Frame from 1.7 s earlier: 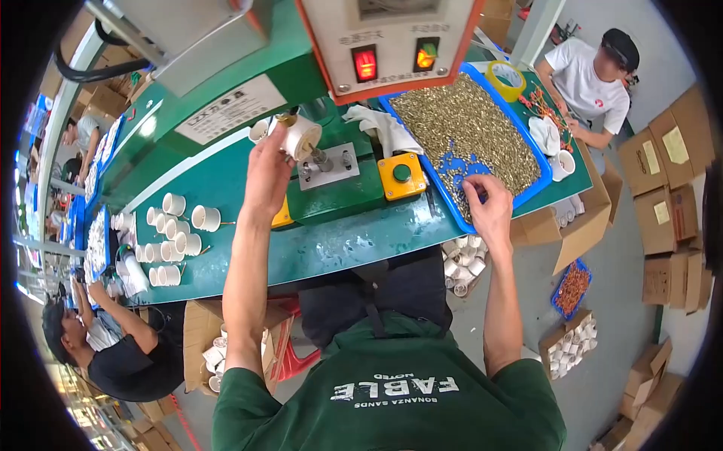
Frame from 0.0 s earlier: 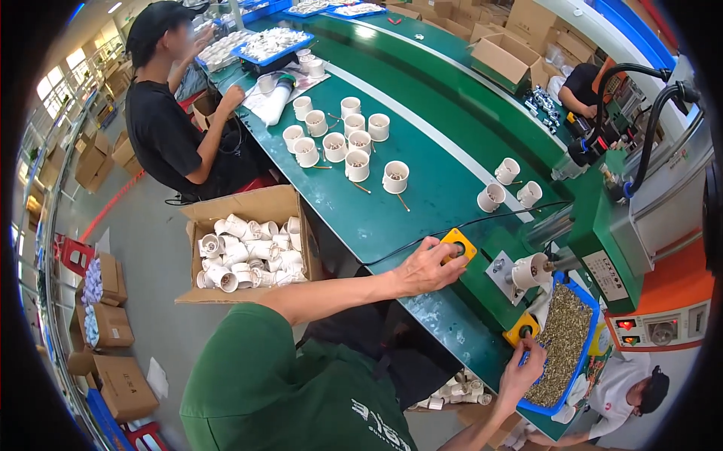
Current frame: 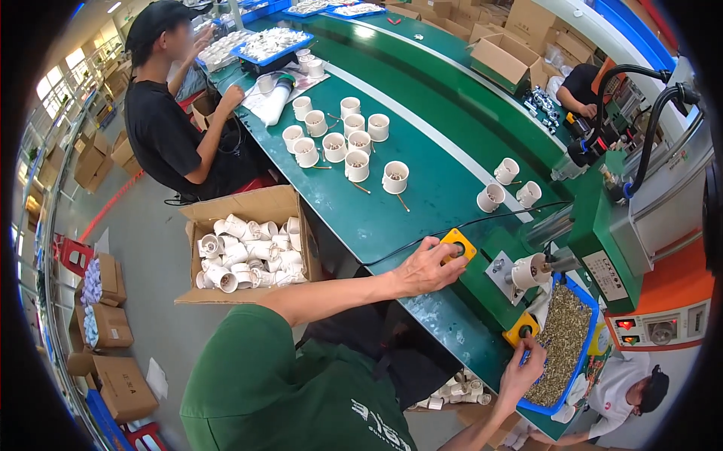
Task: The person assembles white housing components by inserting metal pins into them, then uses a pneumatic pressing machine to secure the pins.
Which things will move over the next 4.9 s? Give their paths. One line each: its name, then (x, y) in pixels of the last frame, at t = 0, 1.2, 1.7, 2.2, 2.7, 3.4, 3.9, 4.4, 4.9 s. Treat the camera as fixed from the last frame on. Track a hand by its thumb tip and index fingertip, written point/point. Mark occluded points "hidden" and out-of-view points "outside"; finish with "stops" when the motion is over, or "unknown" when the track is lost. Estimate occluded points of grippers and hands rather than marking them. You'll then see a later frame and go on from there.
white cylindrical housing: (531, 271) (531, 271) (531, 271) (531, 271) (531, 271) (540, 264) (385, 211) (321, 165) (324, 169)
white cylindrical housing: (507, 170) (507, 170) (507, 170) (507, 170) (507, 170) (507, 170) (507, 170) (507, 170) (488, 154)
left hand: (458, 274)/(466, 262) (446, 265)/(455, 250) (451, 269)/(458, 252) (451, 266)/(452, 259) (513, 301)/(516, 253) (539, 288)/(541, 247) (392, 229)/(380, 198) (334, 177)/(332, 149) (489, 171)/(482, 139)
right hand: (524, 344)/(528, 340) (536, 270)/(541, 271) (536, 275)/(543, 272) (517, 344)/(525, 340) (519, 347)/(531, 340) (534, 369)/(539, 368) (533, 378)/(545, 371) (534, 373)/(538, 369) (531, 378)/(535, 379)

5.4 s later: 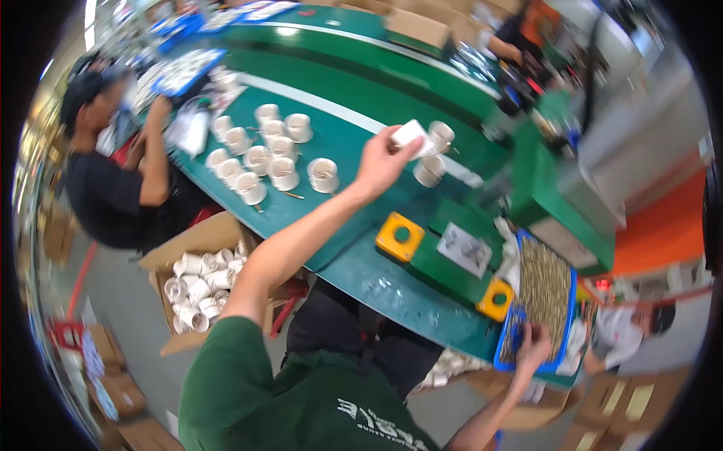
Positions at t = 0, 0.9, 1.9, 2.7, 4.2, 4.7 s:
white cylindrical housing: (409, 138) (476, 217) (479, 228) (482, 238) stops
left hand: (419, 142)/(409, 135) (465, 192)/(465, 195) (461, 242)/(472, 209) (403, 253)/(402, 237) stops
right hand: (528, 325)/(530, 327) (517, 326)/(519, 322) (504, 312)/(508, 311) (494, 313)/(498, 304) (489, 235)/(494, 230) (484, 237)/(491, 225)

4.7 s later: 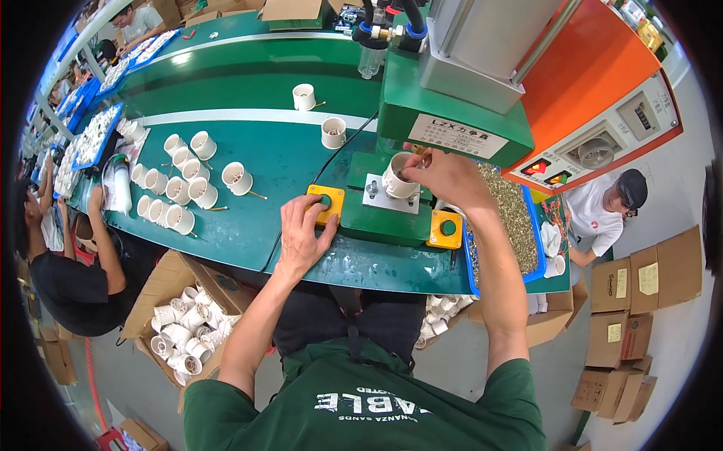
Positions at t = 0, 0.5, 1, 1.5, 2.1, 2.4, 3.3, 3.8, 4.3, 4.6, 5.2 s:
white cylindrical housing: (401, 175) (401, 175) (401, 175) (403, 174) (403, 174) (403, 174) (403, 174) (403, 174) (407, 174) (410, 166) (308, 201)
right hand: (405, 173)/(410, 160) (411, 164)/(415, 153) (391, 217)/(396, 206) (383, 211)/(387, 204) (424, 183)/(427, 176) (410, 170)/(416, 162) (442, 200)/(445, 193) (450, 236)/(454, 225) (457, 252)/(462, 237) (484, 255)/(487, 243) (503, 261)/(509, 251)

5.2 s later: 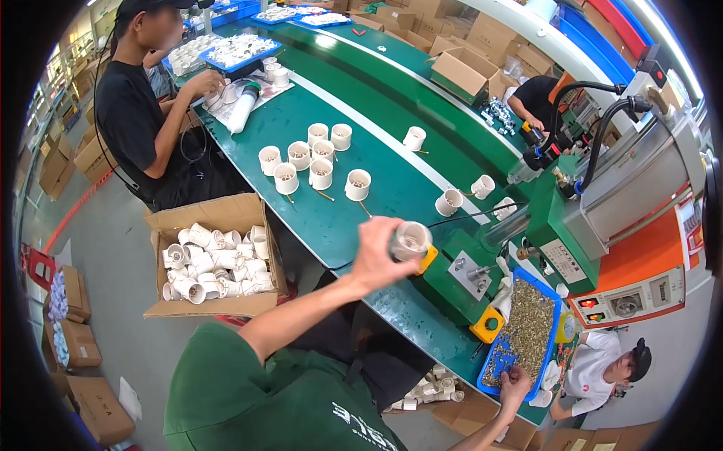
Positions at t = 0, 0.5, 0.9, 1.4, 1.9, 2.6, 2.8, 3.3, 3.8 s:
white cylindrical housing: (410, 241) (322, 204) stops
white cylindrical housing: (415, 139) (415, 139) (410, 131) (434, 158) (465, 241) (489, 253) (487, 256) (491, 265) (491, 265)
left hand: (416, 257)/(403, 223) (336, 216)/(319, 188) (427, 157)/(418, 126) (441, 157)/(432, 148) (473, 234)/(476, 228) (473, 269)/(491, 240) (469, 273)/(484, 244) (408, 257)/(416, 246) (407, 258)/(410, 251)
right hand: (503, 376)/(513, 370) (505, 371)/(508, 370) (504, 371)/(506, 371) (498, 362)/(499, 361) (495, 356)/(497, 355) (494, 348)/(496, 346) (486, 333)/(492, 331) (481, 332)/(486, 328) (489, 326)/(493, 323)

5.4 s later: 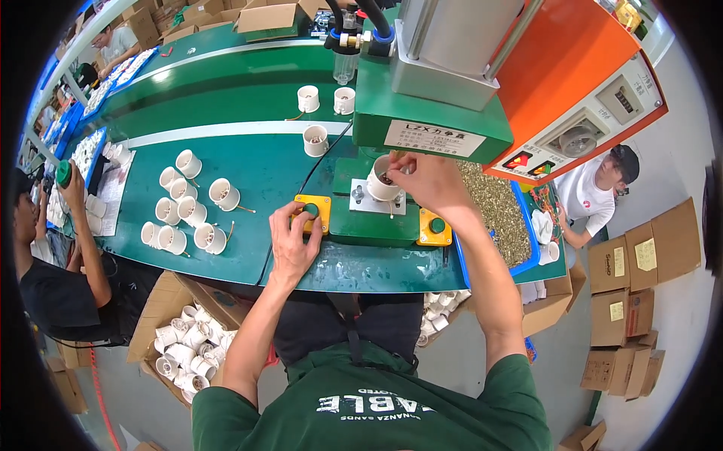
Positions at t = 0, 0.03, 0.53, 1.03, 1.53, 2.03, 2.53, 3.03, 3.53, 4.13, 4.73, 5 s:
white cylindrical housing: (384, 178) (384, 178) (384, 178) (384, 178) (383, 179) (351, 167) (225, 160) (217, 170) stops
white cylindrical housing: (307, 99) (307, 99) (307, 99) (307, 99) (307, 99) (307, 99) (307, 99) (307, 99) (338, 129) (373, 165) (394, 168) (386, 176)
left hand: (315, 222)/(309, 216) (315, 222)/(309, 215) (317, 223)/(311, 219) (311, 219)/(307, 217) (385, 191)/(365, 158) (368, 183)/(342, 153) (236, 170)/(216, 155) (298, 113)/(270, 90) (286, 121)/(283, 113) (337, 147)/(348, 150) (376, 182)/(363, 141) (375, 198)/(369, 166)
right hand: (391, 171)/(395, 159) (391, 172)/(395, 160) (432, 202)/(436, 197) (425, 238)/(432, 229) (466, 253)/(470, 245) (467, 263)/(471, 254) (471, 257)/(474, 253) (475, 263)/(476, 260) (478, 253)/(480, 250) (477, 247)/(479, 245) stops

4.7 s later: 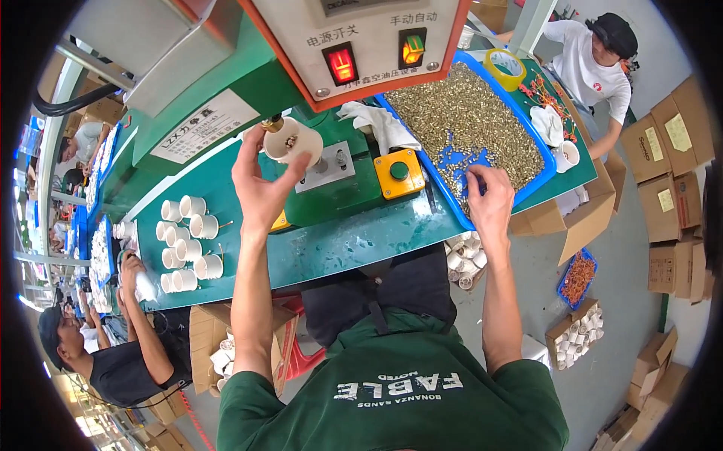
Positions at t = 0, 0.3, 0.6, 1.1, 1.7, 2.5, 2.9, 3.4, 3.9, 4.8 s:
white cylindrical housing: (293, 142) (300, 150) (303, 151) (303, 151) (303, 151) (303, 151) (303, 151) (303, 151) (303, 154) (173, 185)
left hand: (306, 156)/(274, 124) (320, 170)/(299, 142) (283, 217)/(268, 209) (287, 219)/(273, 220) (289, 220)/(269, 213) (292, 219)/(271, 211) (291, 220)/(276, 216) (286, 219)/(276, 229) (327, 154)/(287, 133) (186, 178)/(170, 176)
right hand: (472, 173)/(474, 169) (467, 173)/(469, 169) (410, 192)/(406, 178) (409, 184)/(406, 173) (356, 137)/(351, 125) (312, 142)/(317, 134) (378, 162)/(374, 149) (401, 188)/(403, 174) (469, 190)/(464, 178) (469, 184)/(470, 181)

